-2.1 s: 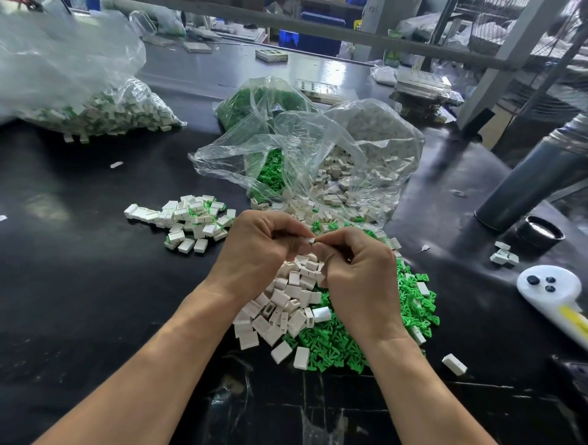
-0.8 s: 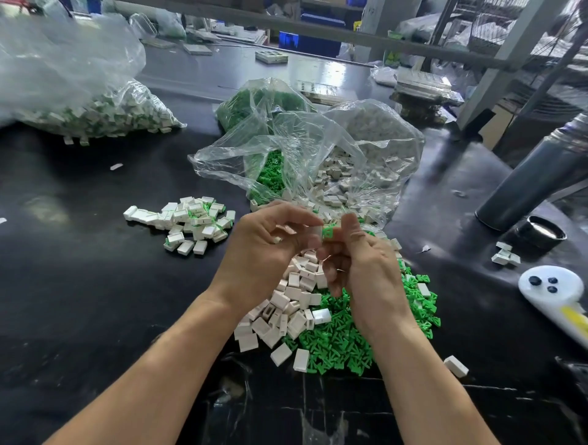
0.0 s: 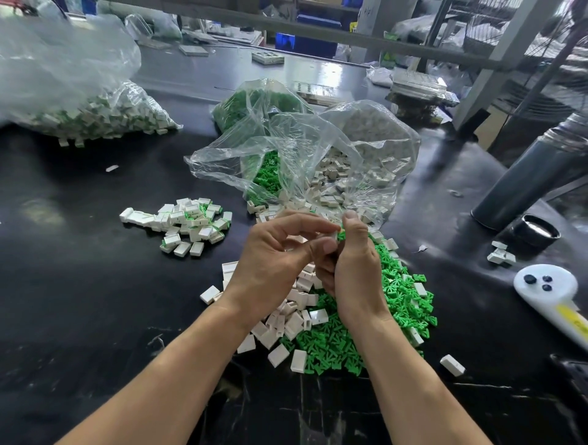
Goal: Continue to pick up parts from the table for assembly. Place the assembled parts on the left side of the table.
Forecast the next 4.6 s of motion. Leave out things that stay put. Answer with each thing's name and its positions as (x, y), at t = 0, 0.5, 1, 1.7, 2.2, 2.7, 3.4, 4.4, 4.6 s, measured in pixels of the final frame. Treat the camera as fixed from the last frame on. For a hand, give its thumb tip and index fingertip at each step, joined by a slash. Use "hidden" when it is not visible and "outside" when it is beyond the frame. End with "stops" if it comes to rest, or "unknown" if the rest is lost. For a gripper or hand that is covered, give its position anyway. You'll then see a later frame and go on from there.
white plastic housing: (333, 237) (334, 240) (333, 240) (333, 239) (330, 238) (331, 239) (306, 230) hidden hidden
green plastic clip: (341, 236) (341, 239) (340, 238) (341, 237) hidden hidden (314, 226) hidden hidden
left hand: (333, 243)/(334, 230) (338, 248)/(338, 233) (338, 250)/(338, 234) (337, 248)/(336, 235) (334, 247)/(331, 236) (335, 248)/(332, 236) (314, 236)/(313, 224) (237, 227)/(236, 221) (230, 229)/(236, 227)
right hand: (350, 208)/(312, 248) (353, 221)/(312, 232) (346, 220)/(308, 231) (347, 217)/(305, 230) (350, 218)/(308, 237) (347, 219)/(303, 230) (316, 223)/(312, 231) (331, 224)/(322, 244) (329, 227)/(319, 245)

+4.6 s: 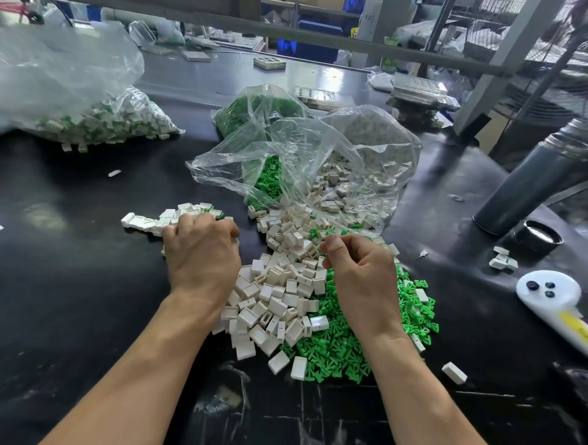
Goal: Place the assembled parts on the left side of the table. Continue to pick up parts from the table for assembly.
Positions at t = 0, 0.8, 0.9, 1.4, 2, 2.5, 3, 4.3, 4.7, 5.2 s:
white plastic housing: hidden hidden hidden hidden (287, 259) (288, 258) (300, 229) (312, 239) (309, 241) (307, 247)
left hand: (231, 233)/(237, 231) (269, 239)/(267, 236) (273, 240)/(270, 241) (285, 251)/(281, 254) (295, 258)/(285, 259) (291, 255)/(285, 255) (302, 236)/(301, 222) (313, 246)/(316, 227) (311, 246)/(312, 243) (304, 253)/(311, 244)
right hand: (330, 233)/(320, 251) (344, 232)/(341, 242) (345, 233)/(344, 242) (350, 247)/(347, 247) (330, 258)/(333, 255) (333, 256)/(336, 256) (324, 242)/(325, 233) (327, 235)/(327, 235) (321, 239)/(321, 238) (317, 253)/(317, 249)

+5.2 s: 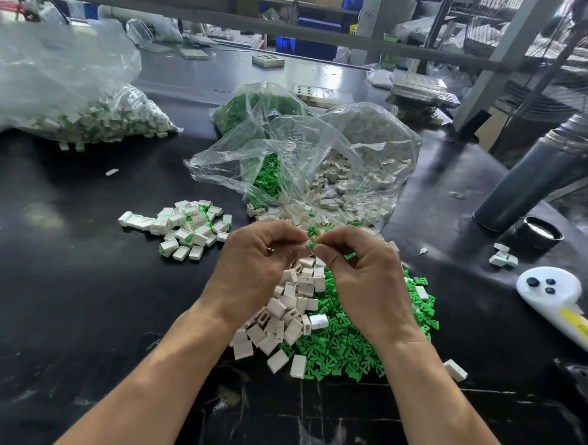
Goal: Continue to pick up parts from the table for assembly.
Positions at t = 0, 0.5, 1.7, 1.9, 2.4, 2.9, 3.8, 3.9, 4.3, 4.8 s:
white plastic housing: (306, 245) (304, 252) (327, 241) (329, 242) (332, 241) (333, 242) (329, 239) stops
green plastic clip: (312, 244) hidden (335, 240) (337, 241) (338, 241) (340, 242) hidden hidden hidden (333, 237)
left hand: (303, 251)/(309, 241) (301, 256)/(308, 251) (332, 249)/(330, 245) (333, 250)/(331, 245) (334, 248)/(333, 242) (338, 250)/(335, 245) (332, 247)/(331, 243) (331, 248)/(331, 243) (333, 246)/(331, 242) (332, 244)/(329, 238)
right hand: (316, 251)/(316, 247) (311, 255)/(311, 254) (345, 212)/(310, 259) (347, 221)/(309, 257) (349, 225)/(310, 258) (354, 215)/(305, 244) (339, 225)/(299, 246) (339, 225)/(299, 246) (341, 224)/(300, 249) (346, 215)/(315, 259)

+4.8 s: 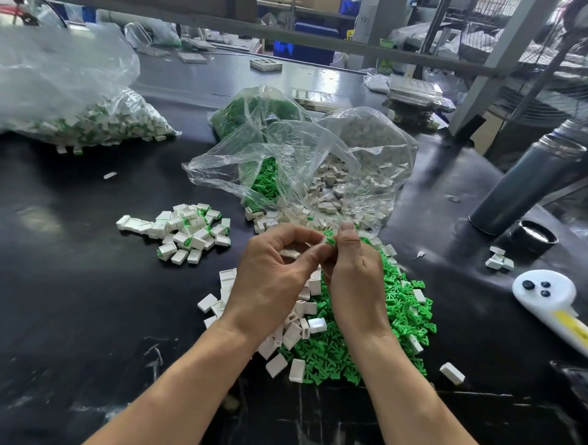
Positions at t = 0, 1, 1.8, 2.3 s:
white plastic housing: (325, 240) (307, 243) (303, 242) hidden
left hand: (330, 247)/(327, 242) (316, 248)/(313, 236) (313, 245)/(311, 231) (214, 231)/(214, 221)
right hand: (344, 218)/(313, 263) (317, 234)/(312, 239) (312, 238)/(308, 237) (313, 243)/(311, 250)

